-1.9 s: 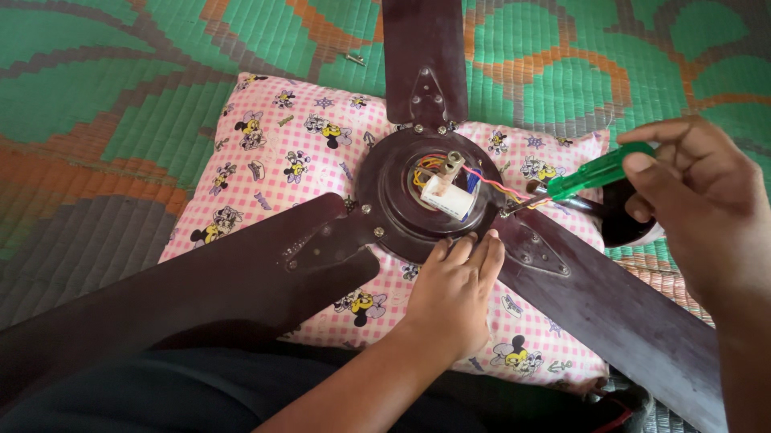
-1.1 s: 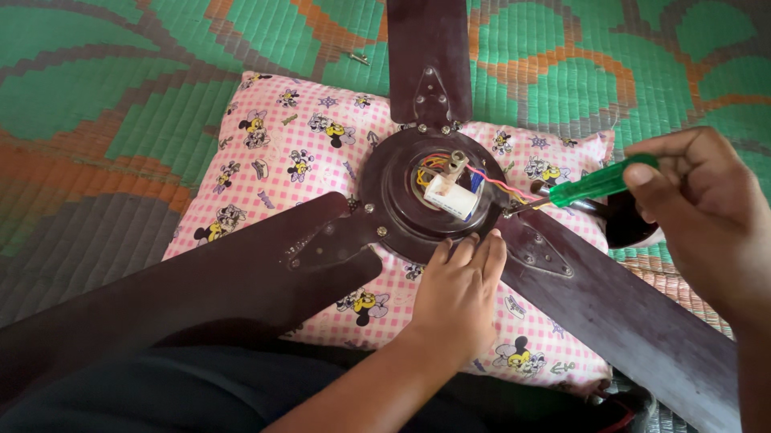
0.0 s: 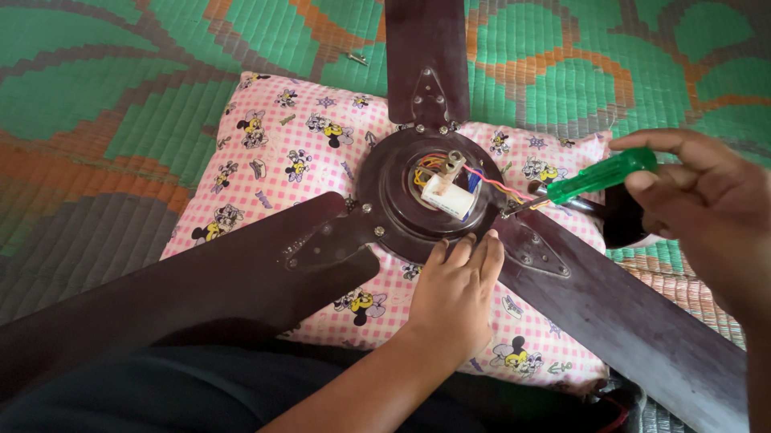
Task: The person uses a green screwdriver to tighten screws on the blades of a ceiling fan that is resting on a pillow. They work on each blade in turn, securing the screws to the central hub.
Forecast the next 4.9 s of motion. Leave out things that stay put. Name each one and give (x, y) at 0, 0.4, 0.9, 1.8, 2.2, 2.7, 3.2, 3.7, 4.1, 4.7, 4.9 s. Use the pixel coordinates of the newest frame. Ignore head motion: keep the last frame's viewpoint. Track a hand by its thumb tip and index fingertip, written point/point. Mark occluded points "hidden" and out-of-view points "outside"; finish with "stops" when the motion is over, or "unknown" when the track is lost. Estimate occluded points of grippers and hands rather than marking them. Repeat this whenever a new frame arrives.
green screwdriver: (579, 183) (581, 191) (580, 184) (598, 189) (609, 183) (608, 187) hidden hidden hidden hidden hidden
left hand: (481, 300)/(493, 237) (477, 302)/(491, 237) (479, 299)/(493, 235) (609, 227)/(603, 157) (588, 180)/(641, 131) (624, 217)/(633, 163) (590, 177)/(640, 138) (642, 176)/(644, 159) (638, 187)/(596, 169) (616, 178)/(626, 167) (627, 167)/(629, 147)
right hand: (631, 181)/(621, 155) (630, 170)/(637, 159) (639, 176)/(609, 154) (613, 169)/(622, 174) (622, 159)/(621, 151) (616, 166)/(613, 182) (649, 153)/(618, 178) (632, 175)/(617, 193) (589, 202)/(591, 173) (596, 205)/(586, 187) (587, 189)/(593, 169)

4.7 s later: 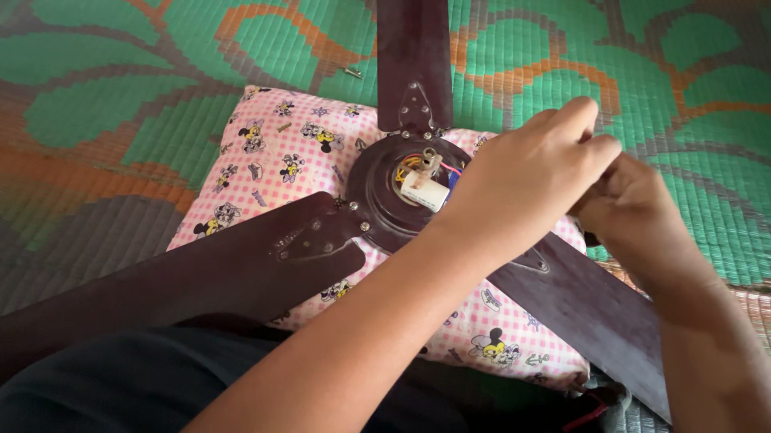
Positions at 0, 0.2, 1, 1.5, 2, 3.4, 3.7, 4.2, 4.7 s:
left hand: (580, 169)/(587, 159) (589, 159)/(588, 140) (584, 171)/(574, 154) (587, 155)/(585, 130) (612, 159)/(607, 147) (631, 179)/(623, 147) (611, 166)/(613, 132) (623, 167)/(616, 148) (561, 151)/(590, 140)
right hand: (571, 198)/(562, 181) (563, 184)/(569, 165) (567, 202)/(555, 177) (558, 197)/(558, 173) (561, 179)/(569, 176) (576, 180)/(575, 177) (564, 182)/(568, 180) (564, 165)/(565, 154) (543, 176)/(536, 166)

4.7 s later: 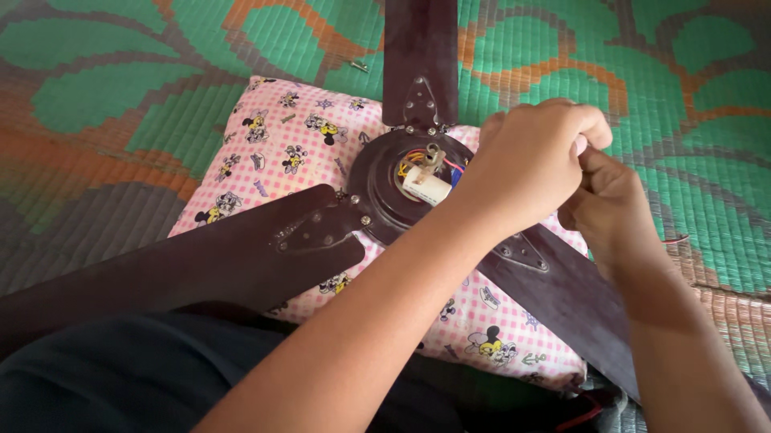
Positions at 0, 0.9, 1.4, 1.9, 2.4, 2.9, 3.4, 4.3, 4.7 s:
left hand: (570, 150)/(600, 139) (590, 142)/(582, 131) (595, 148)/(597, 120) (596, 149)/(590, 133) (591, 142)/(592, 133) (611, 128)/(587, 131) (600, 137)/(578, 99) (598, 158)/(597, 126) (571, 155)/(577, 110)
right hand: (550, 176)/(543, 165) (548, 244)/(558, 251) (548, 232)/(570, 249) (548, 232)/(576, 253) (546, 234)/(573, 253) (550, 235)/(573, 247) (544, 234)/(574, 260) (548, 233)/(574, 250) (546, 234)/(570, 248)

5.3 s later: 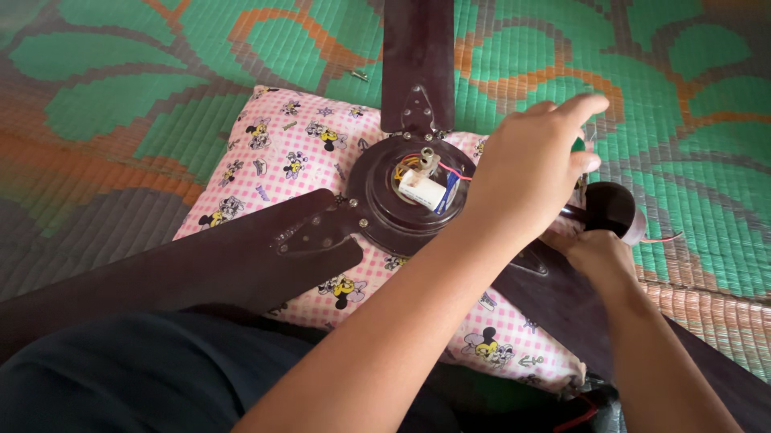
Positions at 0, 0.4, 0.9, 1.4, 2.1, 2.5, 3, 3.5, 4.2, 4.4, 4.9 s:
left hand: (586, 161)/(592, 108) (568, 167)/(591, 138) (596, 118)/(593, 120) (563, 111)/(557, 80) (584, 72)/(574, 118) (562, 64)/(567, 134) (566, 79)/(565, 147) (600, 79)/(588, 153) (541, 114)/(546, 166) (556, 122)/(554, 167) (582, 106)/(574, 153)
right hand: (541, 233)/(576, 252) (547, 236)/(570, 251) (541, 238)/(576, 266) (539, 237)/(579, 265) (540, 235)/(577, 263) (543, 235)/(580, 263) (539, 236)/(575, 265) (541, 235)/(577, 265) (538, 237)/(575, 268) (539, 238)/(572, 265) (536, 224)/(568, 233)

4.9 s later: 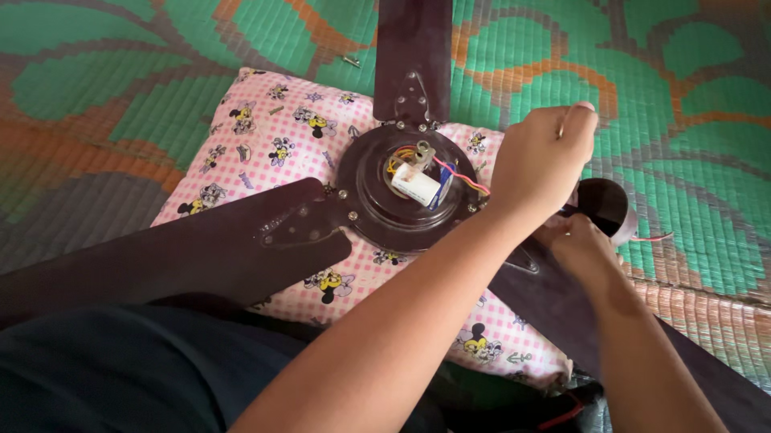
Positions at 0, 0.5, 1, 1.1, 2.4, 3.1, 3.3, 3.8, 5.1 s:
green screwdriver: hidden (489, 114) (420, 229) (402, 216) (394, 308) (394, 306) (395, 305) (464, 273) (464, 269)
left hand: (585, 106)/(575, 154) (481, 46)/(497, 100) (460, 145)/(455, 155) (466, 157)/(453, 162) (486, 295)/(462, 272) (483, 312)/(466, 274) (488, 311)/(470, 274) (479, 270)/(474, 282) (476, 266)/(470, 275)
right hand: (529, 223)/(559, 233) (518, 231)/(510, 225) (501, 218)/(488, 219) (496, 226)/(479, 220) (500, 227)/(492, 222) (479, 245)/(489, 229) (482, 247)/(491, 230) (486, 227)/(495, 225) (488, 231)/(498, 219)

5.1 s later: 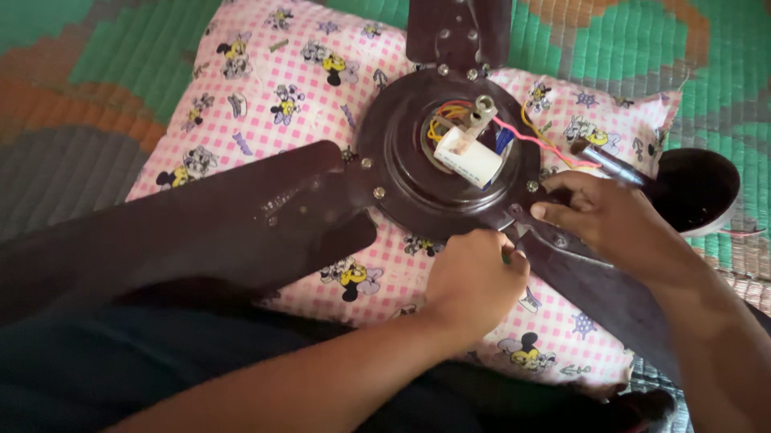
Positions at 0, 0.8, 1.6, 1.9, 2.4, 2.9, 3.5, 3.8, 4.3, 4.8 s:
green screwdriver: (505, 259) hidden hidden hidden (496, 223) (504, 230) (502, 230) (504, 232) (498, 227) (500, 226)
small metal screw: hidden hidden hidden (547, 221) (547, 214) (537, 221) (533, 232) stops
left hand: (521, 257)/(510, 265) (519, 260)/(516, 291) (515, 260)/(511, 283) (511, 235)/(504, 245) (520, 219)/(514, 215) (524, 222)/(514, 214) (524, 223)/(515, 214) (528, 225)/(515, 219) (520, 228)/(515, 228) (525, 228)/(519, 235)
right hand: (533, 214)/(542, 198) (530, 216)/(539, 207) (567, 209)/(553, 206) (563, 211)/(547, 187) (554, 194)/(540, 195) (547, 206)/(528, 195) (537, 217)/(529, 203) (533, 217)/(524, 220) (532, 217)/(530, 208) (533, 214)/(536, 212)

